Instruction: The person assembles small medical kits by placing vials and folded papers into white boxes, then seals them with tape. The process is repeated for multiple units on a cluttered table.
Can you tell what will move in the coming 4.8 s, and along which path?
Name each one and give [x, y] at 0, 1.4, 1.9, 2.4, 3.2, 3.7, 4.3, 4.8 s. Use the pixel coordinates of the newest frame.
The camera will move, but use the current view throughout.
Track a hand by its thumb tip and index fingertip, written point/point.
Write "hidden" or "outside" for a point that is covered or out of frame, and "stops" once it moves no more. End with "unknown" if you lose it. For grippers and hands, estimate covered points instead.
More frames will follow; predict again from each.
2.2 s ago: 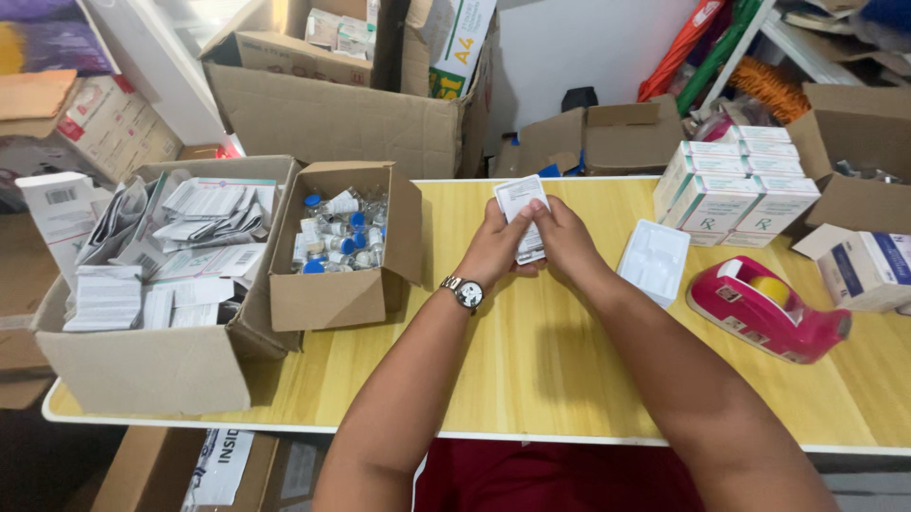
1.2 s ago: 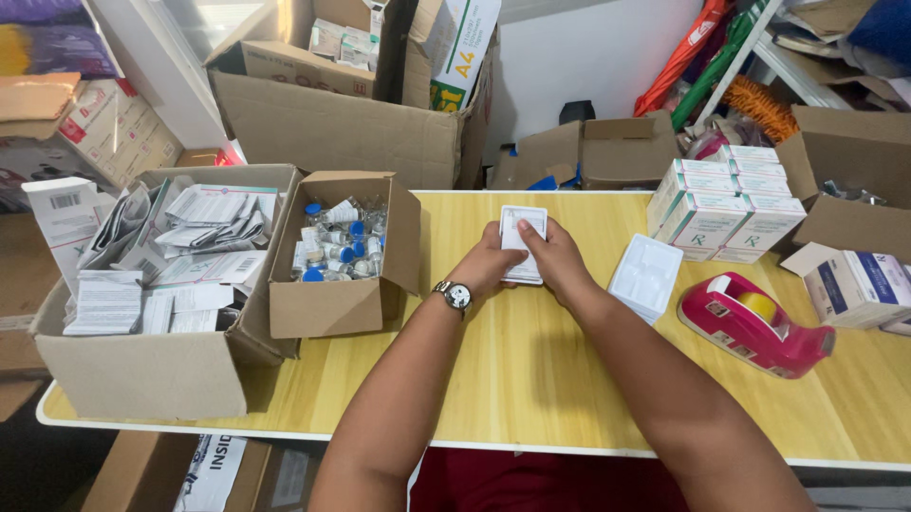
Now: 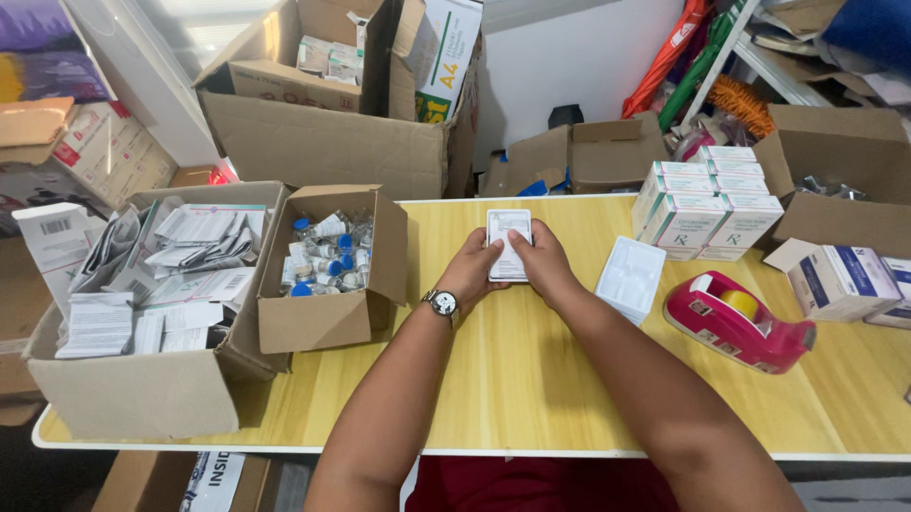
white plastic tray with folded leaflet: [508, 245] [509, 245] [510, 249] [513, 244] [507, 250] [508, 251] [507, 277] [502, 282]
left hand: [501, 241]/[506, 235] [501, 243]/[503, 241] [509, 253]/[498, 240] [513, 248]/[501, 234] [499, 239]/[499, 239] [500, 239]/[500, 245] [520, 253]/[513, 229] [526, 248]/[517, 234]
right hand: [514, 232]/[510, 231] [509, 235]/[510, 229] [508, 235]/[507, 230] [516, 224]/[507, 225] [508, 235]/[501, 234] [507, 237]/[507, 236] [506, 266]/[505, 235] [515, 252]/[517, 217]

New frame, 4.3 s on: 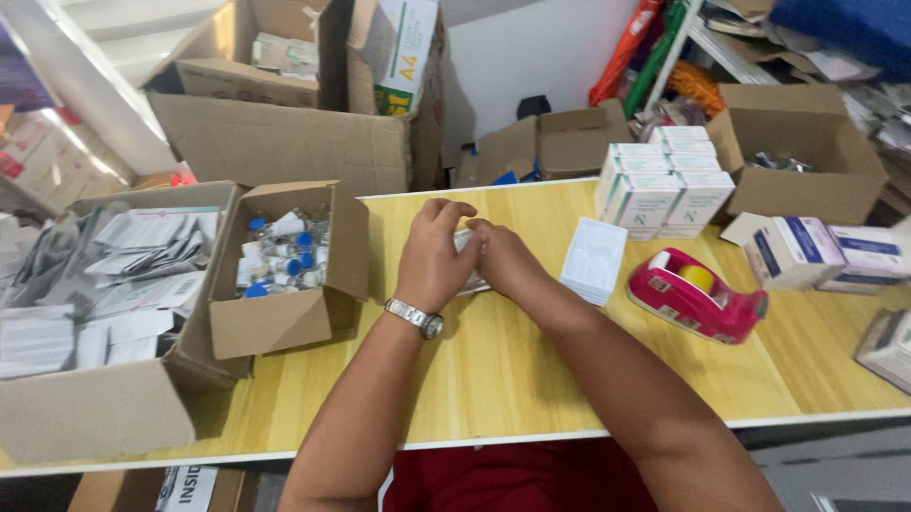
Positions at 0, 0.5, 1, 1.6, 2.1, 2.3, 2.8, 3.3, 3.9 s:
white Rx medicine carton with green stripe: hidden hidden hidden hidden hidden [83, 243] [54, 238] [117, 199] [404, 240]
left hand: [478, 236]/[470, 212] [484, 231]/[474, 218] [465, 222]/[458, 215] [47, 264]/[57, 256] [69, 282]/[51, 285] [75, 278]/[54, 273] outside [6, 203]/[5, 209] [363, 202]/[353, 204]
right hand: [470, 251]/[468, 221] [477, 237]/[477, 201] [455, 244]/[458, 219] [452, 245]/[454, 233] [454, 249]/[458, 238] [453, 250]/[457, 240] [450, 250]/[455, 241] [452, 245]/[457, 240] [413, 291]/[427, 203]

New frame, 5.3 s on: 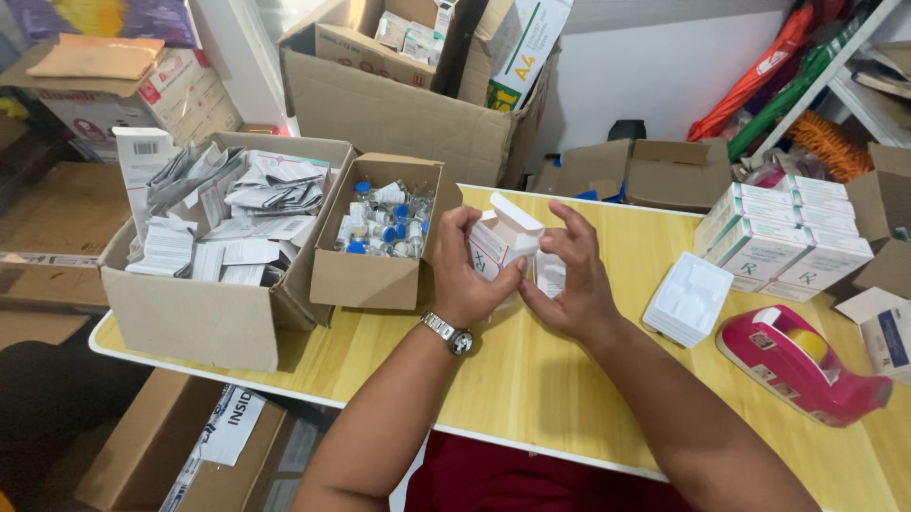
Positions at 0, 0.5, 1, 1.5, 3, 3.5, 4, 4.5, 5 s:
white plastic tray with folded leaflet: [549, 270] [549, 270] [549, 270] [549, 270] [549, 270] [549, 270] [559, 279] [565, 300] [565, 300]
white Rx medicine carton with green stripe: [500, 245] [525, 248] [526, 250] [527, 251] [533, 237] [514, 246] [503, 236] [508, 241] [532, 239]
left hand: [518, 255]/[477, 211] [536, 269]/[508, 219] [541, 267]/[503, 220] [545, 269]/[510, 220] [496, 255]/[468, 187] [538, 278]/[508, 219] [535, 261]/[483, 206] [539, 260]/[491, 229] [528, 260]/[519, 253]
right hand: [521, 274]/[544, 233] [565, 241]/[583, 215] [539, 244]/[540, 219] [555, 234]/[559, 232] [566, 257]/[541, 225] [562, 250]/[571, 199] [545, 290]/[550, 236] [544, 270]/[555, 228] [551, 251]/[542, 237]

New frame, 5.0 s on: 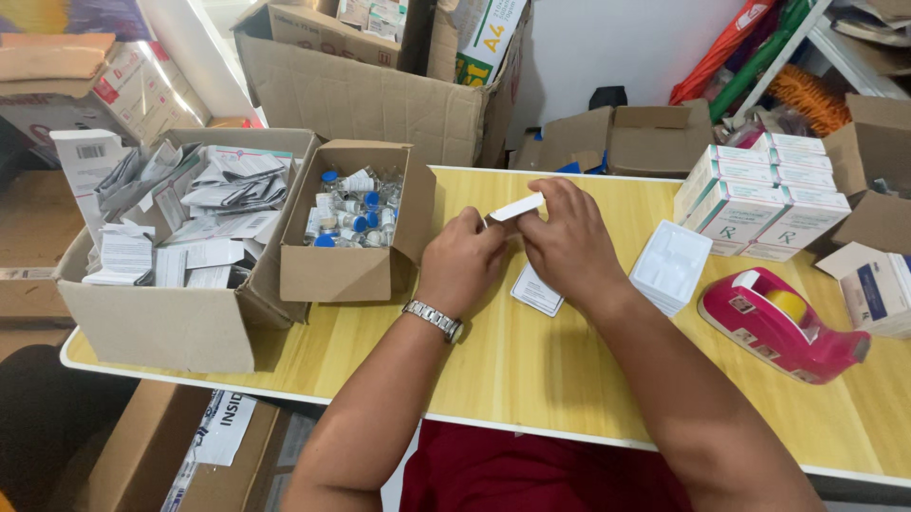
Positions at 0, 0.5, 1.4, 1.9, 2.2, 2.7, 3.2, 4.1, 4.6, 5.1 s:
white plastic tray with folded leaflet: [539, 284] [539, 284] [539, 284] [539, 284] [546, 282] [566, 238] [576, 214] [559, 227] [533, 243] hidden
white Rx medicine carton with green stripe: [510, 222] [513, 231] [500, 228] [494, 226] [492, 225] [505, 240] [538, 267] [535, 261] [533, 260] [513, 228]
left hand: [507, 244]/[498, 237] [513, 253]/[489, 230] [479, 215]/[487, 196] [501, 248]/[479, 193] [501, 247]/[478, 192] [515, 261]/[496, 202] [537, 285]/[523, 217] [536, 282]/[522, 215] [533, 281]/[518, 212] [522, 247]/[479, 207]
right hand: [529, 233]/[519, 219] [523, 254]/[527, 237] [516, 241]/[528, 217] [539, 225]/[551, 202] [542, 304]/[566, 263] [548, 255]/[576, 198] [555, 233]/[603, 189] [546, 239]/[574, 196] [537, 252]/[531, 242] [575, 203]/[569, 192]

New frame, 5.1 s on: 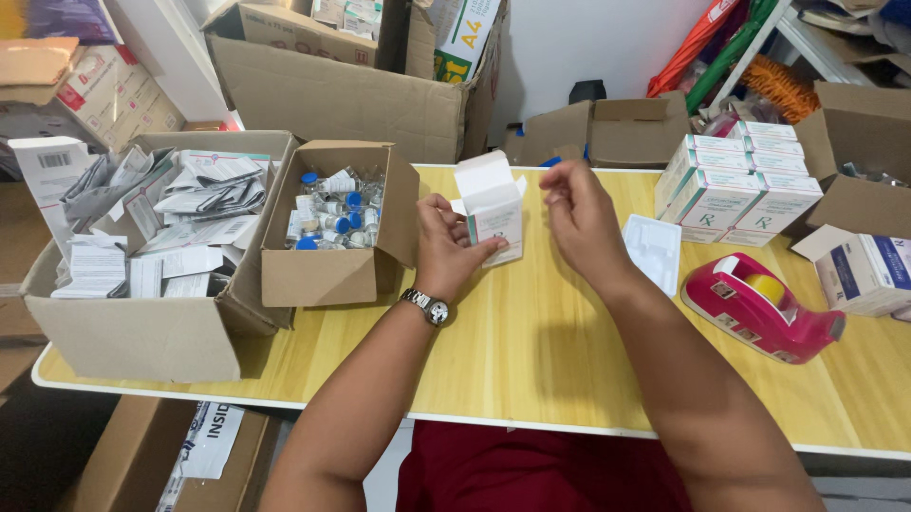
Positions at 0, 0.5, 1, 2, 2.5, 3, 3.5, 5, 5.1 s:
white Rx medicine carton with green stripe: [492, 222] [498, 229] [498, 236] [504, 238] [524, 231] [571, 215] [522, 256] stops
pink tape dispenser: [759, 309] [759, 309] [759, 309] [759, 309] [759, 309] [759, 309] [759, 309] [779, 300] [776, 297]
left hand: [502, 240]/[458, 201] [503, 249]/[480, 208] [495, 232]/[472, 201] [496, 240]/[474, 203] [507, 255]/[477, 190] [528, 274]/[495, 193] [522, 269]/[510, 232] [525, 280]/[517, 232] [525, 279]/[517, 231]
right hand: [551, 194]/[545, 183] [528, 201]/[519, 201] [522, 215]/[514, 205] [498, 233]/[513, 215] [526, 235]/[517, 196] [578, 214]/[571, 172] [775, 297]/[784, 289] [816, 303]/[791, 321] [799, 307]/[783, 322]

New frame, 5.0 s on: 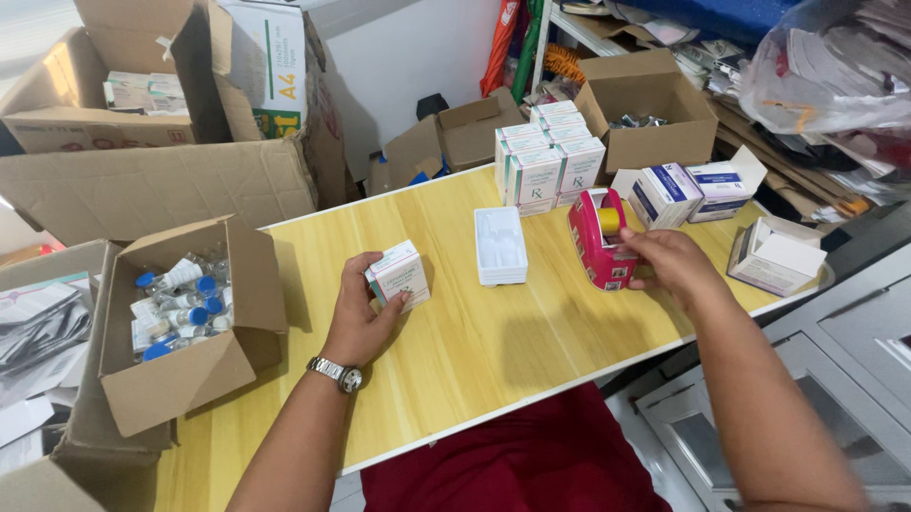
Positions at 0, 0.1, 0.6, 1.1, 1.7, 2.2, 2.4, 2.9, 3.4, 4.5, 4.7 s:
right hand: [633, 230]/[625, 249] [623, 237]/[620, 252] [631, 231]/[622, 240] [633, 234]/[625, 234] [625, 223]/[627, 227] [634, 238]/[652, 216] [640, 238]/[661, 217] [642, 247]/[667, 232] [640, 262]/[667, 250] [476, 321]/[471, 294] [412, 289]/[394, 266]

